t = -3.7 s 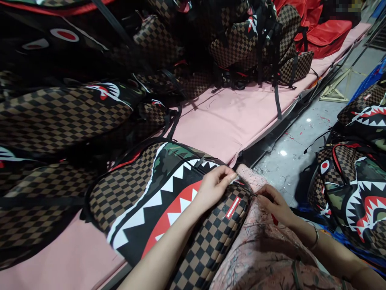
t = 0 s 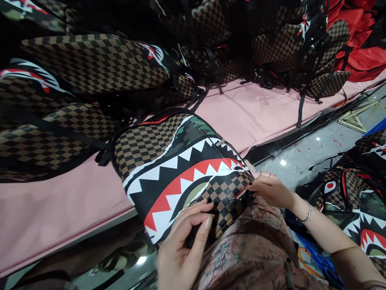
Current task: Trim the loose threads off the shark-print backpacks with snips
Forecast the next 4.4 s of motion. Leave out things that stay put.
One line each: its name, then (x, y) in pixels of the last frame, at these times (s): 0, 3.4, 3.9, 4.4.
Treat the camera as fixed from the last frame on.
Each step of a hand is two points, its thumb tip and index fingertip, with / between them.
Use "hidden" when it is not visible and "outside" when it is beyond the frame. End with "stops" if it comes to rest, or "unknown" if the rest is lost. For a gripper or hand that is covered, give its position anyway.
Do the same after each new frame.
checkered shark-print backpack: (181, 181) hidden hidden (158, 194)
black thread snips with red grip: (246, 190) (251, 181) (251, 181) (234, 164)
right hand: (256, 191)/(248, 191) (248, 190)/(247, 187) (249, 191)/(248, 187) (233, 165)/(235, 164)

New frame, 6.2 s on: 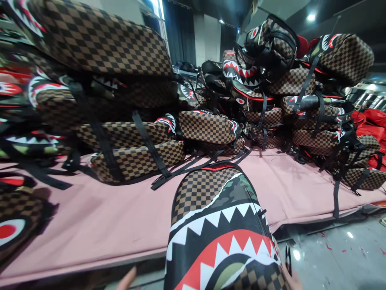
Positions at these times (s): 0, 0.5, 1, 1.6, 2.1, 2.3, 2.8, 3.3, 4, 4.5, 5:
checkered shark-print backpack: hidden (253, 228) (260, 216) (263, 220) (264, 228) (265, 227) (264, 225) (263, 226) stops
black thread snips with red grip: hidden (351, 236) (261, 286) outside outside outside outside outside (237, 289) outside (236, 247)

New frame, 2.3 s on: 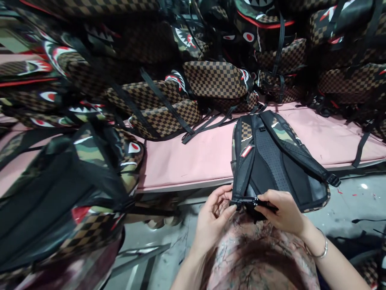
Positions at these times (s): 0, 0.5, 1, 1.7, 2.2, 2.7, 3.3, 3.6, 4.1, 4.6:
black thread snips with red grip: (258, 202) (257, 202) (257, 202) (252, 199) (252, 200) (250, 176) (232, 172) (230, 175) (223, 167) (240, 174)
left hand: (237, 206)/(231, 189) (238, 208)/(233, 189) (238, 208)/(233, 189) (236, 209)/(231, 189) (237, 210)/(232, 190) (236, 207)/(232, 192) (209, 200)/(205, 187) (227, 190)/(221, 197) (228, 193)/(211, 182) (223, 193)/(226, 187)
right hand: (257, 208)/(258, 206) (257, 206)/(259, 208) (257, 208)/(260, 207) (253, 206)/(253, 201) (251, 205)/(253, 203) (250, 179)/(252, 186) (224, 180)/(226, 179) (224, 181)/(226, 181) (224, 172)/(227, 175) (241, 176)/(240, 175)

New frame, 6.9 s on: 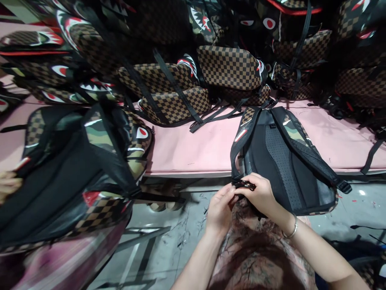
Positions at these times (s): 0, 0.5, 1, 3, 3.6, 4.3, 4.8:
black thread snips with red grip: (245, 184) (252, 186) (255, 185) (249, 188) (242, 207) (241, 209) (244, 207)
left hand: (237, 189)/(238, 184) (237, 190)/(233, 179) (244, 192)/(231, 173) (170, 226)/(170, 202) (231, 221)/(229, 191) (230, 221)/(229, 192) (232, 213)/(231, 232)
right hand: (236, 188)/(239, 187) (249, 188)/(251, 186) (258, 186)/(259, 188) (247, 190)/(244, 186) (249, 209)/(241, 204) (249, 208)/(242, 208) (254, 209)/(245, 204)

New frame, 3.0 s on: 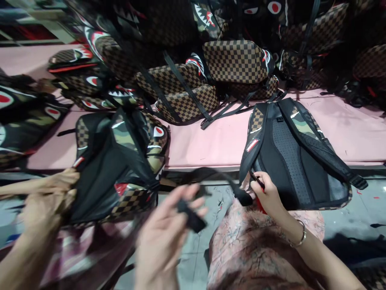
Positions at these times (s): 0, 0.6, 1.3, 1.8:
black thread snips with red grip: (257, 180) (250, 198) (249, 200) (252, 198)
left hand: (183, 212)/(183, 191) (239, 210)/(236, 182) (238, 210)/(237, 183) (240, 203)/(240, 220)
right hand: (254, 182)/(252, 178) (256, 200)/(249, 195) (257, 200)/(250, 199) (261, 200)/(253, 195)

